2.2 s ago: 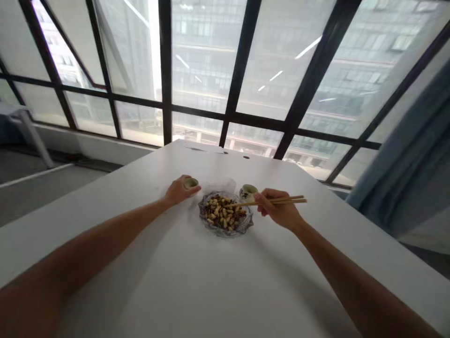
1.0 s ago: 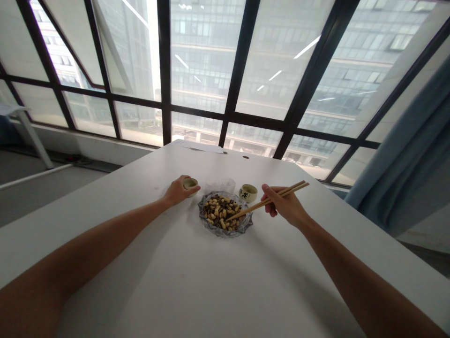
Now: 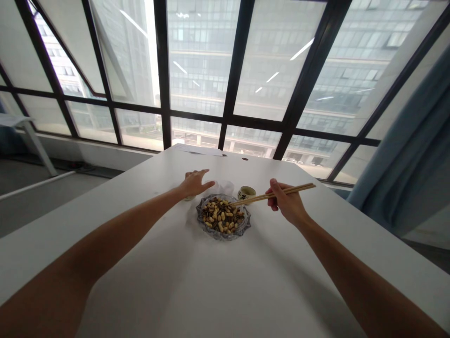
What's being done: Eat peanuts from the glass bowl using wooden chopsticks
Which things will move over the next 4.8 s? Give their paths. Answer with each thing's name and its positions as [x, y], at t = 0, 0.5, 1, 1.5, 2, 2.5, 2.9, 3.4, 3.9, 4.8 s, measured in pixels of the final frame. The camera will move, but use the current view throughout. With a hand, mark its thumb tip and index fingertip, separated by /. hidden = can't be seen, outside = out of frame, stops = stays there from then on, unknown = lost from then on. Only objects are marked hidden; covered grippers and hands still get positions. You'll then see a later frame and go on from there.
wooden chopsticks: [273, 195] [276, 191] [282, 189] [284, 191] [281, 191] [256, 209] [270, 196] [266, 199] [269, 192] [271, 191]
small translucent plastic cup: [226, 189] [226, 189] [226, 189] [234, 182] [230, 185] [228, 189] stops
left hand: [213, 182]/[209, 170] [209, 192]/[219, 177] [226, 186]/[221, 173] [231, 190]/[239, 172] [233, 191]/[233, 174] [213, 185]/[211, 179] [196, 188]/[190, 178] [197, 188]/[190, 179] [198, 196]/[191, 180] [198, 198]/[197, 180]
right hand: [268, 178]/[266, 195] [276, 175]/[271, 190] [284, 173]/[276, 188] [285, 179]/[276, 190] [279, 178]/[270, 191] [248, 196]/[251, 212] [265, 183]/[259, 197] [258, 186]/[255, 199] [277, 175]/[267, 190] [281, 174]/[270, 189]

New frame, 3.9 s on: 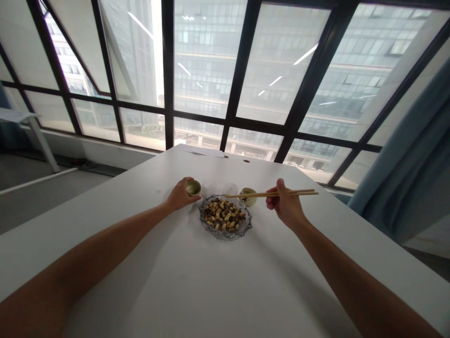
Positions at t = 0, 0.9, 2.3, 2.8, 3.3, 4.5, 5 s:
wooden chopsticks: [271, 194] [273, 193] [260, 197] [264, 196] [264, 198] [269, 193] [282, 189]
small translucent plastic cup: [210, 190] [210, 190] [210, 190] [210, 190] [210, 190] [209, 186] [214, 178]
left hand: [200, 197]/[193, 180] [200, 198]/[199, 180] [201, 197]/[196, 181] [202, 195]/[195, 180] [202, 195]/[195, 180] [212, 190]/[208, 176] [211, 187]/[219, 169]
right hand: [279, 177]/[269, 193] [283, 177]/[271, 192] [252, 183]/[250, 198] [254, 183]/[252, 197] [253, 188]/[253, 202] [265, 176]/[261, 193] [279, 174]/[268, 187]

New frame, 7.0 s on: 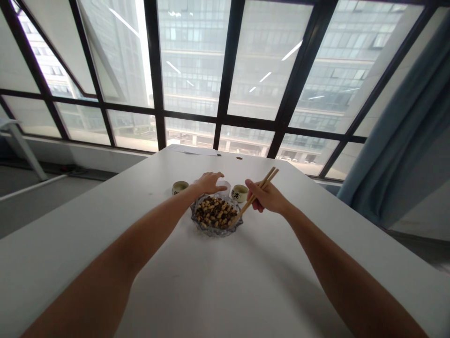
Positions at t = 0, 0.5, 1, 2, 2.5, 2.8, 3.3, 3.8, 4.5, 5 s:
wooden chopsticks: [254, 196] [257, 190] [256, 207] [253, 209] [252, 210] [252, 210] [255, 208] [258, 207] [270, 202] [268, 200]
left hand: [226, 188]/[223, 176] [192, 189]/[188, 180] [191, 190]/[183, 178] [190, 197]/[188, 180] [191, 196]/[186, 180] [189, 190]/[179, 180] [200, 187]/[194, 173] [203, 191]/[206, 176] [227, 192]/[226, 177] [226, 191]/[234, 174]
right hand: [245, 178]/[249, 201] [251, 177]/[247, 191] [247, 197]/[246, 209] [264, 193]/[257, 207] [262, 193]/[255, 208] [262, 193]/[254, 208] [267, 194]/[257, 207] [272, 193]/[259, 205] [287, 190]/[271, 200] [269, 190]/[261, 196]

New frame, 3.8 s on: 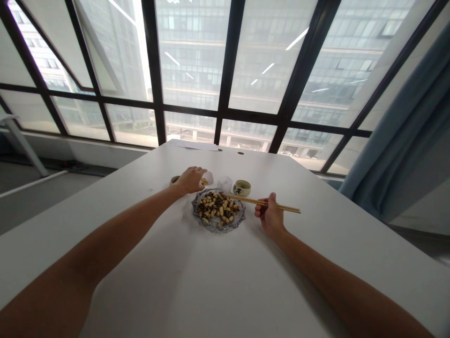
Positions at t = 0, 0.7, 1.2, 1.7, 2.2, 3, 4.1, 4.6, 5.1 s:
wooden chopsticks: [260, 203] [273, 197] [271, 195] [276, 200] [261, 200] [256, 205] [251, 214] [260, 199] [260, 198]
left hand: [204, 186]/[207, 171] [229, 187]/[227, 172] [228, 186]/[236, 169] [224, 185]/[223, 172] [194, 185]/[192, 175] [187, 186]/[179, 174] stops
right hand: [275, 188]/[262, 201] [291, 185]/[274, 196] [273, 186]/[264, 191] [281, 178]/[268, 200] [254, 189]/[250, 199] [246, 195]/[245, 206] [238, 208]/[241, 216] [259, 186]/[253, 199] [266, 185]/[255, 197]

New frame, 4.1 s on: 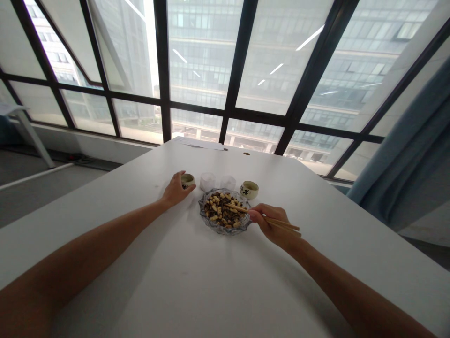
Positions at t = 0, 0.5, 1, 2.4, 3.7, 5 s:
wooden chopsticks: [262, 218] [272, 203] [271, 201] [258, 217] [272, 206] [303, 201]
left hand: [194, 185]/[185, 172] [194, 185]/[185, 172] [194, 185]/[185, 172] [197, 190]/[191, 171] [208, 182]/[215, 167] [249, 199]/[258, 185]
right hand: [249, 210]/[250, 219] [271, 189]/[263, 201] [278, 188]/[265, 199] [262, 205]/[252, 215] [285, 195]/[268, 203] [306, 188]/[290, 196]

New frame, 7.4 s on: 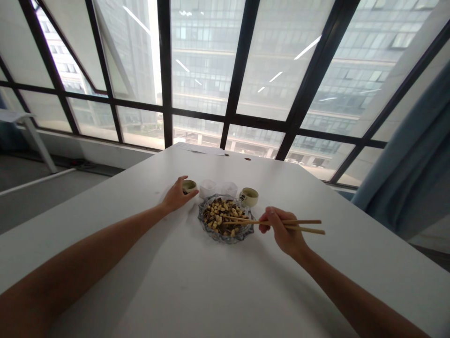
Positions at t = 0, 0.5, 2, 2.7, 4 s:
wooden chopsticks: [273, 223] [274, 216] [258, 217] stops
left hand: [197, 191]/[188, 177] [197, 190]/[188, 177] [198, 199]/[193, 182] [198, 199]/[194, 181] [215, 189]/[206, 174]
right hand: [267, 208]/[261, 225] [269, 202]/[262, 215] [264, 206]/[260, 218] [260, 208]/[261, 220] [262, 208]/[263, 221]

